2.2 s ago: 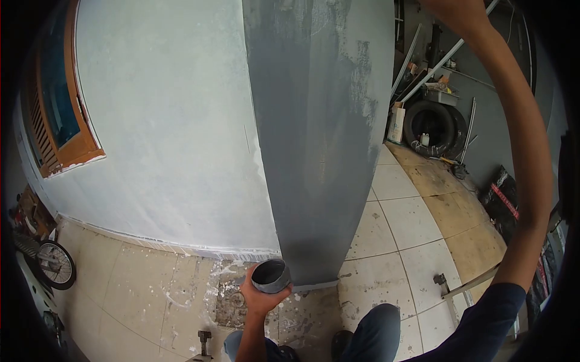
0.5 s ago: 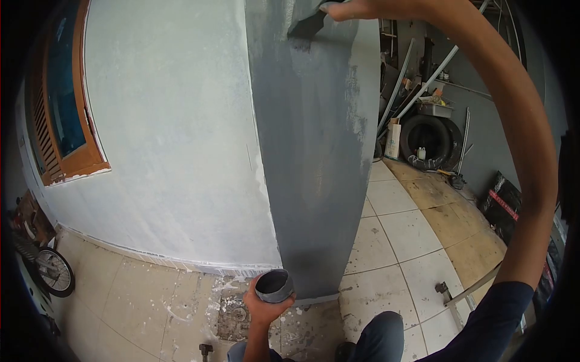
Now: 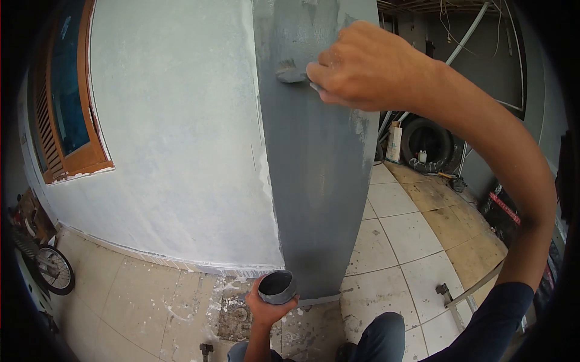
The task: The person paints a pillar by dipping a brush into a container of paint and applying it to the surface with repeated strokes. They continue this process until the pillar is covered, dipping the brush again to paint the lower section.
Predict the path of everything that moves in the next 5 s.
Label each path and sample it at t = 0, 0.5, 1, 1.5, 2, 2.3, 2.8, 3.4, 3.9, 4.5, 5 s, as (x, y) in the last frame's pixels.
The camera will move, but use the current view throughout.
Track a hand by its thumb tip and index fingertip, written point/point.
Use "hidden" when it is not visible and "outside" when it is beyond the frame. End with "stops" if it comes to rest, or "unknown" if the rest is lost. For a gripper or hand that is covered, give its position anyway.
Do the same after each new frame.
gray-stained paintbrush with red handle: (300, 76) (286, 49) (271, 23) (278, 107) (297, 117) (307, 123) (343, 140) (380, 87) (385, 123) (356, 196) (339, 190)

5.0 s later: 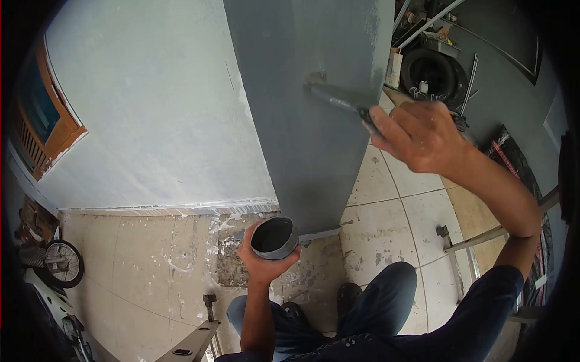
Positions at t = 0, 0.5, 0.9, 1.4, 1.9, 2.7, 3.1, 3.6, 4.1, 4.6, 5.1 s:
small round gray paint container: (275, 238) (273, 236) (275, 239) (273, 240) (270, 242) (273, 241) (275, 241) (272, 242) (270, 242) (267, 243) (264, 248)
gray-stained paintbrush with red handle: (346, 103) (323, 130) (306, 149) (301, 106) (339, 81) (314, 135) (303, 155) (284, 144) (281, 34) (266, 93) (284, 172)
left hand: (297, 246)/(268, 221) (297, 246)/(268, 219) (297, 248)/(269, 222) (295, 249)/(267, 222) (293, 251)/(263, 224) (295, 250)/(266, 223) (296, 251)/(267, 223) (294, 252)/(265, 223) (290, 251)/(263, 225) (290, 253)/(259, 225) (288, 258)/(257, 230)
right hand: (379, 132)/(378, 114) outside (345, 155)/(334, 142) (352, 142)/(332, 119) (373, 117)/(370, 95) outside (341, 166)/(331, 152) (332, 162)/(315, 145) (319, 64)/(293, 44) (308, 115)/(302, 101) (319, 181)/(308, 172)

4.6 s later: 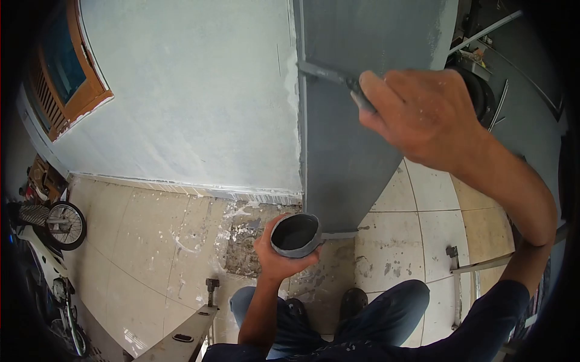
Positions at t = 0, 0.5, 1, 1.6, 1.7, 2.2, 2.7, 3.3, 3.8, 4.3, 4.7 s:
small round gray paint container: (296, 235) (293, 240) (294, 238) (298, 240) (298, 240) (299, 239) (303, 236) (321, 215) (303, 207) (311, 214) (304, 227)
gray-stained paintbrush with red handle: (339, 79) (331, 164) (353, 8) (337, 76) (356, 75) (369, 132) (422, 63) (388, 113) (380, 143) (424, 45) (384, 127)
left hand: (318, 248)/(291, 216) (316, 253)/(288, 220) (317, 251)/(292, 220) (322, 253)/(294, 222) (324, 253)/(296, 221) (324, 252)/(297, 220) (324, 248)/(299, 216) (343, 231)/(317, 191) (327, 223)/(301, 180) (337, 229)/(308, 186) (332, 243)/(302, 198)
right hand: (376, 110)/(376, 95) (364, 179)/(356, 167) (393, 34)/(413, 45) (335, 83)/(344, 74) (331, 80)/(344, 80) (390, 141)/(396, 160) (465, 87)/(456, 111) (435, 153)/(431, 162) (392, 186)/(405, 188) (482, 110)/(474, 113) (382, 164)/(397, 169)

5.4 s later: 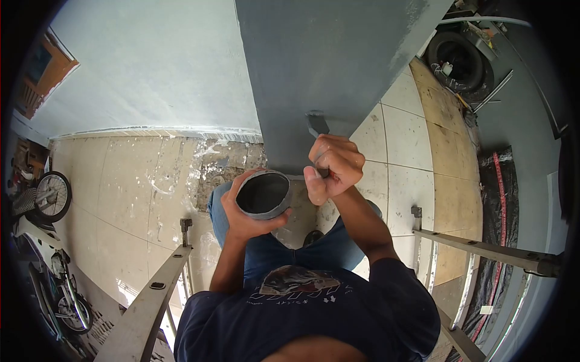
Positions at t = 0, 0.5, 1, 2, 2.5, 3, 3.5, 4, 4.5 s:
small round gray paint container: (264, 195) (259, 185) (264, 174) (255, 192) (273, 196) (262, 204) (261, 205) (273, 205) (258, 208)
gray-stained paintbrush with red handle: (321, 133) (358, 46) (367, 49) (412, 58) (453, 36) (380, 105) hidden (380, 111) (329, 101)
left hand: (287, 210)/(262, 170) (284, 203)/(258, 160) (284, 193)/(264, 148) (285, 211)/(258, 162) (298, 218)/(278, 170) (289, 224)/(267, 176) (287, 223)/(264, 179) (297, 225)/(274, 178) (286, 225)/(259, 179)
right hand: (311, 165)/(328, 169) (353, 139)/(379, 139) (389, 121)/(397, 122) (408, 145)/(421, 144) (497, 100)/(481, 99) (370, 157)/(387, 163) unknown

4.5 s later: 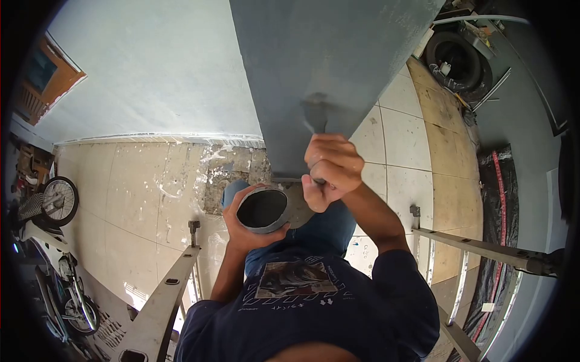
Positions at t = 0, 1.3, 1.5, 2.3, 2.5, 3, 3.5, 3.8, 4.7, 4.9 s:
gray-stained paintbrush with red handle: (318, 123) hidden outside hidden (294, 76) hidden (284, 65) hidden hidden (371, 3)

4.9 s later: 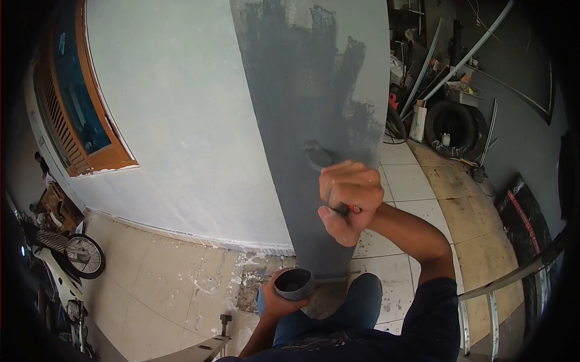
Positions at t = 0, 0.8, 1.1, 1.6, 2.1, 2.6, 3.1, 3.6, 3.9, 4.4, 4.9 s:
small round gray paint container: (295, 283) (306, 284) (307, 284) (308, 286) (302, 286) (299, 294) (294, 295) (292, 298) (287, 296) stops
gray-stained paintbrush with red handle: (323, 163) (360, 190) (377, 146) (369, 180) (344, 134) (321, 235) (358, 120) (316, 249) (320, 204) (322, 236) (326, 175)
left hand: (311, 296)/(296, 273) (323, 297)/(306, 271) (324, 297)/(306, 272) (326, 298)/(309, 272) (320, 298)/(302, 273) (317, 306)/(298, 280) (313, 307)/(295, 282) (309, 309)/(291, 284) (304, 307)/(285, 283) stops
right hand: (328, 202)/(348, 207) (363, 230)/(377, 233) (393, 151)/(407, 156) (368, 223)/(383, 224) (353, 173)/(370, 175) (316, 265)/(327, 264) (375, 168)/(396, 172) (310, 257)/(320, 256) (327, 220)/(340, 219) (325, 257)/(336, 255) (341, 192)/(353, 192)

